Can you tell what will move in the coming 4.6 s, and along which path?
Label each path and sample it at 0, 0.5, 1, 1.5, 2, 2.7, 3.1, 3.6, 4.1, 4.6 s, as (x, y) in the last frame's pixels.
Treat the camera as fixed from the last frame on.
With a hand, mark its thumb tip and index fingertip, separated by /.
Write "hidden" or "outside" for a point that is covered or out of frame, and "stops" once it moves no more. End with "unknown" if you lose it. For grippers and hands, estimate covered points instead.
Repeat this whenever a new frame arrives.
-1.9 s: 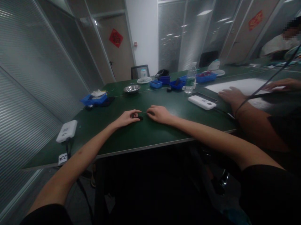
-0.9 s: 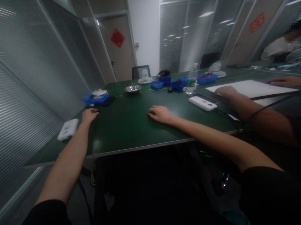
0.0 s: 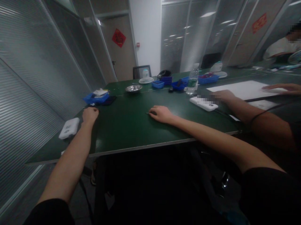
small black plastic part: hidden hidden (127, 112) (141, 116) (142, 117) (142, 117) (143, 116) (114, 108) (100, 111) hidden
left hand: (98, 112)/(97, 111) (98, 112)/(97, 111) (126, 113)/(127, 111) (139, 118)/(141, 115) (140, 118)/(143, 116) (141, 119)/(144, 111) (142, 117)/(145, 116) (114, 111)/(116, 108) (100, 112)/(100, 109) (111, 111)/(112, 109)

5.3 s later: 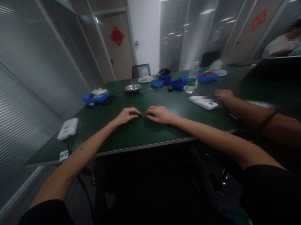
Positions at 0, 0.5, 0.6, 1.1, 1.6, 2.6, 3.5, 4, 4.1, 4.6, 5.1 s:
small black plastic part: (140, 116) (142, 116) (141, 116) (143, 116) (142, 115) (139, 116) (142, 117) (142, 116) (141, 116) (127, 111) (96, 111)
left hand: (139, 117)/(141, 115) (140, 118)/(143, 116) (141, 118)/(143, 116) (142, 118)/(144, 115) (142, 119)/(144, 114) (139, 116)/(140, 116) (142, 119)/(144, 117) (140, 117)/(142, 114) (140, 117)/(142, 115) (126, 112)/(128, 109) (95, 114)/(95, 109)

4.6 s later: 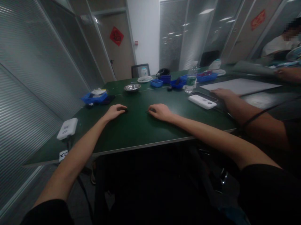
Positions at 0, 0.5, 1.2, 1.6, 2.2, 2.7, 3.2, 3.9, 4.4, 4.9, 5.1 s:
thin metal hand tool: (148, 111) (148, 111) (148, 111) (148, 111) (148, 110) (148, 111) (145, 112) (144, 114) stops
small black plastic part: (126, 111) (95, 111) hidden hidden hidden hidden hidden hidden hidden hidden hidden
left hand: (125, 112)/(127, 109) (94, 114)/(95, 109) (93, 111)/(92, 109) (92, 112)/(91, 113) (93, 111)/(93, 112) (96, 111)/(95, 113) (137, 115)/(139, 113) stops
right hand: (150, 112)/(149, 111) (150, 112)/(149, 111) (150, 113)/(149, 111) (150, 112)/(149, 111) (150, 113)/(149, 111) (150, 112)/(149, 111) (148, 115)/(146, 113) (147, 116)/(145, 114) (147, 116)/(144, 114) stops

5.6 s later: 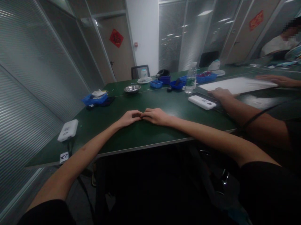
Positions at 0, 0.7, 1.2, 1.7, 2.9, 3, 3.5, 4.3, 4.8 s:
small black plastic part: (141, 117) (129, 114) (97, 113) (98, 113) hidden hidden hidden hidden hidden
small black plastic part: hidden hidden hidden hidden hidden (98, 112) (128, 111) (141, 116) (142, 116)
left hand: (141, 119)/(143, 116) (129, 116)/(130, 114) (97, 115)/(96, 113) unknown
right hand: (144, 119)/(141, 117) (148, 114)/(145, 112) (148, 114)/(146, 112) (148, 114)/(146, 112) (148, 114)/(146, 113) (148, 114)/(146, 113) (147, 116)/(145, 114) (149, 117)/(146, 115) (147, 119)/(143, 116)

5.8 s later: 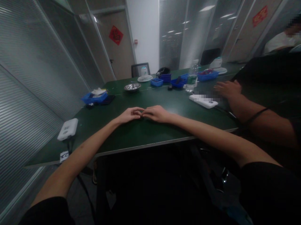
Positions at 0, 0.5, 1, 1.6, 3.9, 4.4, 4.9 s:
small black plastic part: (142, 116) (141, 117) (142, 115) (142, 116) (94, 114) stops
left hand: (141, 118)/(144, 111) (141, 119)/(145, 113) (142, 118)/(146, 112) (142, 118)/(145, 113) (97, 113)/(97, 112) unknown
right hand: (145, 116)/(142, 117) (145, 117)/(143, 118) (145, 117)/(143, 117) (147, 117)/(145, 116) (151, 112)/(150, 111) stops

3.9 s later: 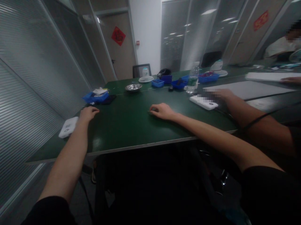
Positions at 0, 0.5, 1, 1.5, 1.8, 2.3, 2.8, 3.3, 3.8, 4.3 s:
small black plastic part: hidden hidden hidden hidden hidden hidden (97, 111) (141, 114) stops

